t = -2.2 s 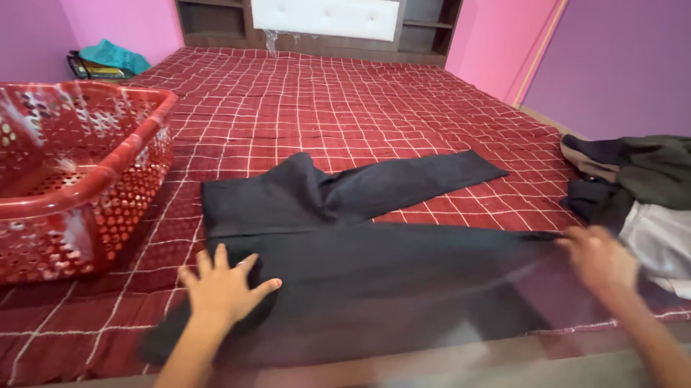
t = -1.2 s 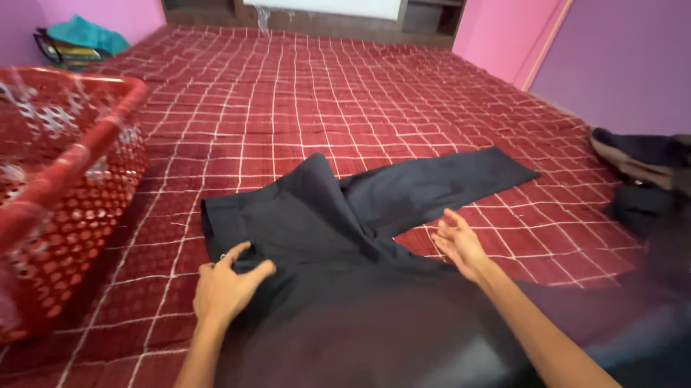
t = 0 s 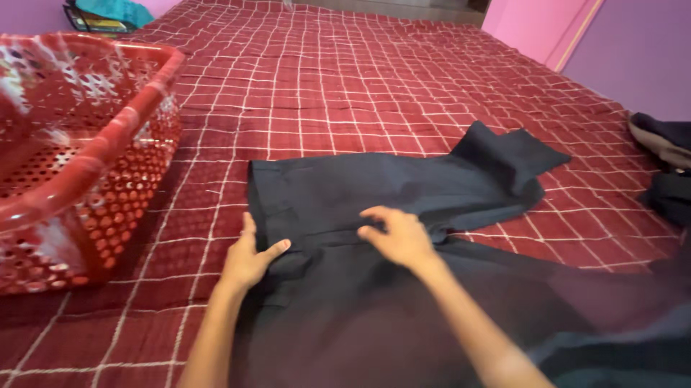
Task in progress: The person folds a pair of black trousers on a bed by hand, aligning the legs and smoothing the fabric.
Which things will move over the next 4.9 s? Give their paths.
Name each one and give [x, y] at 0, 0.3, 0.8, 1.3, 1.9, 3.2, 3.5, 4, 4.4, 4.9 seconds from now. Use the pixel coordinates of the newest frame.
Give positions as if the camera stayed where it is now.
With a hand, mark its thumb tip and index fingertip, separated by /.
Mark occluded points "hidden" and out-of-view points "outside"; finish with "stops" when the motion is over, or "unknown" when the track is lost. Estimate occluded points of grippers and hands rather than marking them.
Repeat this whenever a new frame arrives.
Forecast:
black trousers: [432, 242] [417, 254] [414, 254] [402, 248] [406, 252] [421, 258] [417, 257] [420, 257] [422, 261] [419, 257]
left hand: [287, 243]/[245, 215] [266, 247]/[249, 220] [277, 248]/[276, 245] [277, 249]/[272, 244] [267, 226]/[272, 237] [350, 296]/[313, 253] [349, 293]/[313, 253] [347, 296]/[314, 255] [360, 317]/[326, 261] [359, 313]/[329, 264]
right hand: [360, 231]/[365, 212] [290, 261]/[273, 231] [287, 256]/[282, 241] [279, 221]/[270, 218] [279, 261]/[275, 233] [621, 335]/[619, 315] outside/[535, 346] outside/[530, 374] [412, 343]/[401, 307] [525, 310]/[545, 299]

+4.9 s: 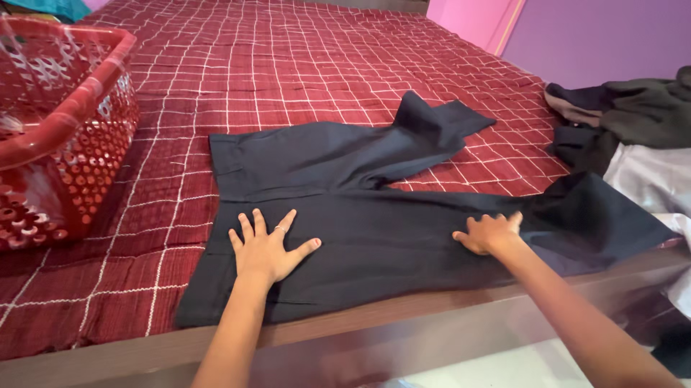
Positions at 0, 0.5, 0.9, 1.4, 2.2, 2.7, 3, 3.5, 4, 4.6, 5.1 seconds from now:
black trousers: [367, 199] [360, 196] [360, 195] [374, 199] [365, 197] [347, 190] [344, 189] [371, 194] [360, 194] stops
left hand: [319, 245]/[290, 212] [390, 283]/[362, 233] [397, 294]/[376, 248] [301, 259]/[265, 225] [322, 233]/[313, 208] [340, 231]/[323, 211] [341, 232]/[326, 206] [338, 235]/[326, 214] [425, 213]/[409, 195] [436, 223]/[416, 201] [435, 222]/[418, 195]
right hand: [455, 234]/[472, 227] [363, 233]/[355, 209] [358, 235]/[363, 202] [493, 236]/[513, 212] [493, 178]/[503, 156] [386, 225]/[396, 178] [376, 213]/[372, 171] [674, 204]/[669, 194] [469, 242]/[458, 221] [598, 208]/[602, 185] outside

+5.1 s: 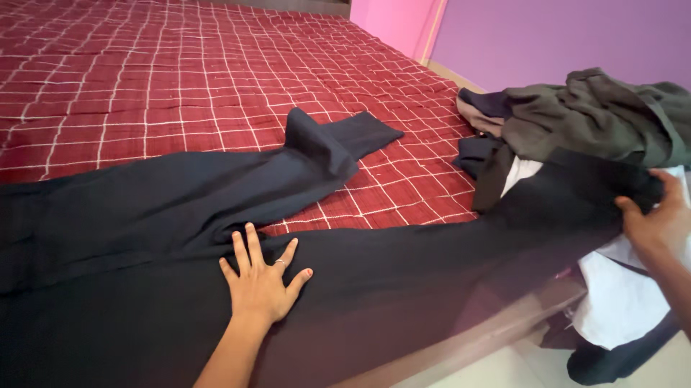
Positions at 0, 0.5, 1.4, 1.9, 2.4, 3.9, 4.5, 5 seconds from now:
black trousers: [221, 248] [227, 248] [231, 249] [212, 248] [207, 247] [241, 254] [218, 254] [225, 253]
left hand: [310, 272]/[294, 237] [309, 271]/[283, 237] [149, 318]/[123, 278] [96, 321]/[37, 290] [54, 266]/[12, 273] [104, 329]/[66, 294] [103, 325]/[65, 290] [89, 329]/[42, 297]
right hand: [619, 202]/[653, 184] [429, 261]/[422, 235] [294, 272]/[304, 245] [97, 327]/[110, 273] [97, 336]/[107, 280] [299, 277]/[315, 241] [164, 347]/[179, 304] [373, 328]/[359, 302]

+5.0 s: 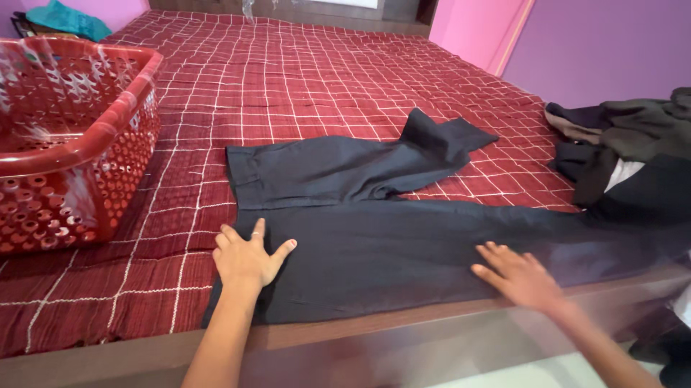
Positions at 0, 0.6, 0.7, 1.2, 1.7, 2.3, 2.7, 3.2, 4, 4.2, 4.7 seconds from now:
black trousers: [378, 207] [380, 207] [379, 208] [307, 226] [294, 225] [304, 236] [302, 232] [301, 223] [287, 223] [294, 227] [319, 232]
left hand: [293, 243]/[256, 221] [273, 233]/[235, 215] [265, 229]/[227, 218] [124, 255]/[94, 220] [273, 262]/[258, 229] [396, 336]/[394, 288] [377, 330]/[387, 306] [345, 266]/[312, 239] [345, 269]/[311, 235] [348, 270]/[315, 236] [449, 249]/[418, 220]
right hand: [486, 281]/[472, 262] [498, 295]/[485, 255] [510, 289]/[495, 252] [569, 279]/[538, 251] [583, 273]/[547, 247] [519, 276]/[491, 257] [553, 289]/[524, 268] [480, 278]/[459, 251] [523, 254]/[535, 234] [535, 249]/[547, 232] [589, 244]/[588, 233]

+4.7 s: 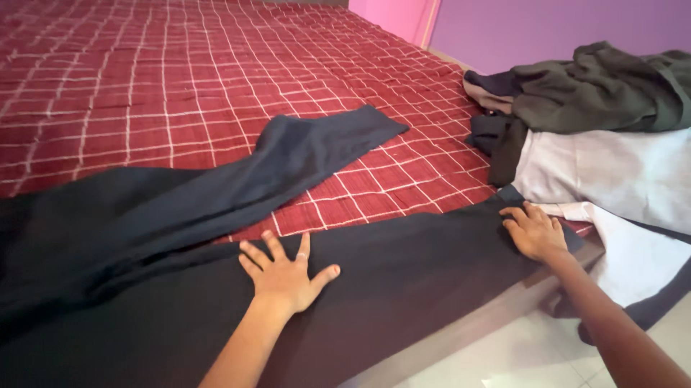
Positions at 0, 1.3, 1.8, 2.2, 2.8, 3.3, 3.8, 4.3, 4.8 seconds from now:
black trousers: [184, 269] [175, 265] [152, 262] [142, 278] [145, 263] [159, 281] [168, 282] [161, 276] [183, 277]
left hand: [336, 270]/[303, 235] [332, 268]/[303, 233] [328, 272]/[309, 239] [246, 299]/[244, 263] [199, 252]/[199, 236] [193, 261]/[182, 263] [192, 269]/[206, 231] [190, 280]/[189, 233] [185, 287]/[187, 234]
right hand: [504, 222]/[503, 209] [433, 255]/[433, 228] [481, 224]/[495, 206] [385, 221]/[394, 197] [304, 188]/[301, 178] [326, 191]/[344, 171] [401, 175]/[402, 169] [439, 153]/[427, 152] [415, 173]/[410, 173]

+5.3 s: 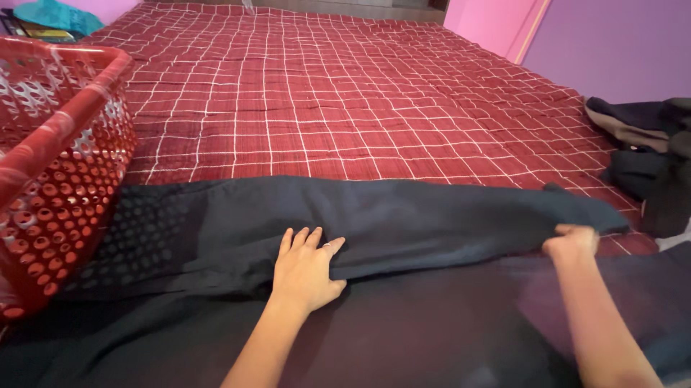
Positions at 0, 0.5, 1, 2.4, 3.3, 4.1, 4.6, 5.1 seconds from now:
black trousers: [313, 275] [320, 275] [314, 280] [366, 334] [334, 309] [359, 281] [346, 216] [362, 241]
left hand: [340, 286]/[339, 237] [335, 284]/[352, 237] [316, 349]/[306, 306] [238, 365]/[261, 322] [71, 300]/[33, 300] [104, 237]/[41, 241] unknown
right hand: [564, 216]/[569, 204] [554, 244]/[566, 224] [584, 323]/[576, 287] outside/[294, 330] outside/[436, 344] [653, 358]/[646, 344] [579, 168]/[590, 165] [467, 290]/[456, 238]

